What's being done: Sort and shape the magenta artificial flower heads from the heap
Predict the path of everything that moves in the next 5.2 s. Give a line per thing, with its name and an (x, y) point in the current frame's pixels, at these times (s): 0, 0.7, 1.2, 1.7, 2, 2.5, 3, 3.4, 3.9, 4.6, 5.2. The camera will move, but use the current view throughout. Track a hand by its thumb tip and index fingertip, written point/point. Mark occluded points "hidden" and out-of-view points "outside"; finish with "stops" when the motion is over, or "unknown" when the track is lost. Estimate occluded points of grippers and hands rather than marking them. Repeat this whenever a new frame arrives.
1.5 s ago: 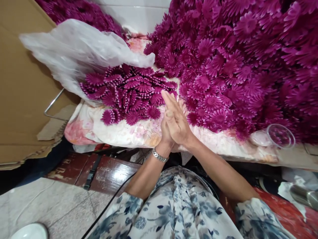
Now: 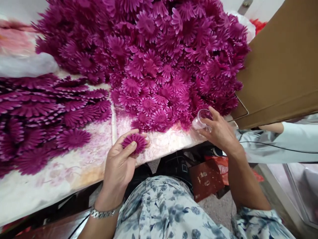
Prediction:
stack of magenta flower heads: (135, 143) (136, 145) (135, 148) (135, 151) (131, 150) (129, 152) (122, 148) (117, 147) (110, 145) (114, 145) (114, 146)
left hand: (139, 140)/(137, 131) (136, 144)/(139, 132) (139, 149)/(138, 134) (138, 150)/(140, 137) (131, 148)/(132, 138) (131, 150)/(136, 139) (118, 146)/(121, 137) (118, 145)/(120, 135) (113, 145)/(112, 133) (119, 147)/(118, 131) (117, 146)/(117, 133)
right hand: (199, 130)/(200, 123) (192, 136)/(194, 136) (143, 149)/(139, 143) (141, 143)/(139, 148) (144, 124)/(138, 113) (130, 144)/(132, 148) (125, 144)/(123, 141) (121, 142)/(119, 143) (117, 144)/(117, 143) (122, 143)/(119, 142) (125, 134)/(125, 136)

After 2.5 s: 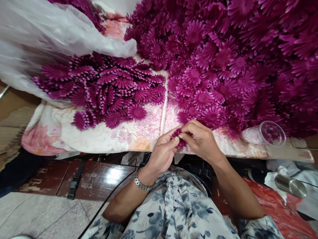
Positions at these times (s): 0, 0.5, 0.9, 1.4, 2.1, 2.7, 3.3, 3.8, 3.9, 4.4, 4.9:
stack of magenta flower heads: (179, 138) (174, 132) (171, 129) (164, 126) (167, 127) (167, 127) (170, 128) (170, 124) (173, 124) (173, 129) (170, 127)
left hand: (184, 137)/(186, 129) (172, 129)/(175, 122) (174, 129)/(175, 120) (169, 127)/(169, 116) (173, 130)/(173, 116) (170, 129)/(171, 117) (172, 128)/(175, 119) (169, 122)/(172, 113) (171, 122)/(174, 114) (174, 126)/(176, 118) (171, 127)/(172, 118)
right hand: (182, 131)/(182, 136) (177, 129)/(176, 126) (174, 127)/(171, 127) (169, 127)/(169, 126) (173, 128)/(171, 125) (179, 121)/(178, 122) (169, 129)/(172, 130) (198, 105)/(198, 98) (181, 120)/(181, 116) (180, 123)/(177, 125) (219, 98)/(218, 98)

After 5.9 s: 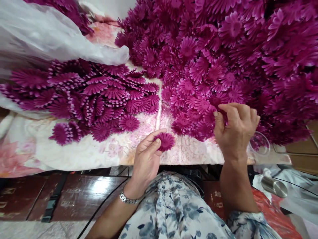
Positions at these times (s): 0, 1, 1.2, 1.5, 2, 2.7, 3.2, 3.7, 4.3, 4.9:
stack of magenta flower heads: (164, 141) (169, 133) (165, 129) (170, 127) (169, 125) (170, 142) (168, 147) (170, 147) (174, 140) (177, 151)
magenta flower head: hidden (208, 95) (187, 117) (184, 125) hidden hidden hidden hidden hidden hidden
magenta flower head: hidden hidden hidden hidden hidden hidden (184, 147) (192, 155) hidden hidden
left hand: (165, 137)/(165, 130) (171, 130)/(172, 124) (173, 126)/(170, 116) (178, 121)/(181, 123) (167, 124)/(168, 124) (172, 140)/(175, 138) (171, 145)/(175, 142) (172, 145)/(175, 148) (175, 140)/(170, 139) (182, 144)/(180, 141)
right hand: (214, 114)/(217, 110) (221, 92)/(215, 88) (197, 108)/(191, 105) (183, 119)/(179, 114) (199, 104)/(190, 102) (175, 139)/(174, 137) (186, 141)/(189, 150) (188, 147)/(195, 155) (203, 127)/(210, 111) (199, 135)/(196, 136)

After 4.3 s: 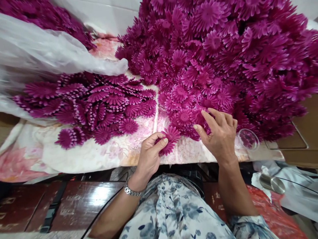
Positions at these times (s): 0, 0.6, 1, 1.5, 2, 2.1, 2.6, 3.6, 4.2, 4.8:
stack of magenta flower heads: (169, 139) (172, 148) (163, 144) (166, 143) (165, 144) (164, 144) (158, 142) (156, 144) (156, 144) (160, 148)
left hand: (170, 139)/(165, 138) (176, 142)/(174, 140) (167, 141)/(162, 132) (170, 144)/(167, 131) (171, 146)/(169, 135) (169, 145)/(168, 135) (160, 142)/(158, 133) (158, 144)/(159, 135) (157, 144)/(156, 135) (164, 150)/(165, 138)
right hand: (196, 126)/(201, 112) (190, 133)/(188, 134) (205, 117)/(208, 104) (171, 141)/(169, 138) (168, 141)/(170, 145) (167, 141)/(168, 145) (163, 137)/(163, 131) (158, 144)/(159, 143) (166, 121)/(167, 121) (163, 147)/(162, 148)

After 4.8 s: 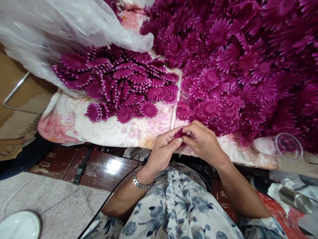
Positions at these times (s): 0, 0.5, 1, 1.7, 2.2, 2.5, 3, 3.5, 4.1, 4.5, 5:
stack of magenta flower heads: (180, 135) (174, 133) (176, 134) (163, 139) (166, 120) hidden hidden hidden (166, 120) (174, 122) (161, 113)
magenta flower head: hidden hidden hidden (183, 112) (186, 111) (189, 110) (189, 110) (186, 112) hidden hidden hidden
left hand: (187, 139)/(187, 127) (177, 131)/(175, 122) (182, 135)/(183, 127) (165, 130)/(169, 135) (173, 117)/(176, 115) (176, 118)/(179, 114) (177, 115)/(178, 117) (169, 116)/(174, 116) (176, 116)/(177, 110) (177, 119)/(185, 117) (166, 107)/(171, 102)
right hand: (183, 135)/(182, 136) (197, 110)/(196, 105) (178, 133)/(178, 135) (186, 113)/(184, 107) (193, 110)/(190, 108) (198, 106)/(195, 105) (199, 105)/(196, 105) (195, 109)/(193, 100) (187, 113)/(190, 117) (182, 123)/(190, 124) (189, 114)/(188, 110)

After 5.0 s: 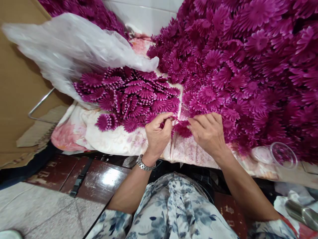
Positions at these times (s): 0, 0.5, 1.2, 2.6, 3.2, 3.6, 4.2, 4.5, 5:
stack of magenta flower heads: (165, 123) (173, 130) (167, 137) (186, 141) (186, 145) (181, 142) (182, 145) stops
left hand: (170, 118)/(174, 114) (173, 127)/(180, 125) (170, 123)/(173, 124) (189, 140)/(186, 135) (192, 147)/(190, 141) (184, 143)/(183, 141) (184, 145)/(183, 144) (182, 144)/(181, 143) (188, 147)/(187, 143)
right hand: (190, 124)/(189, 120) (189, 133)/(188, 127) (186, 127)/(187, 120) (193, 140)/(194, 139) (190, 142)/(188, 146) (199, 128)/(200, 118) (188, 138)/(186, 142) (203, 122)/(204, 117) (184, 142)/(183, 147)

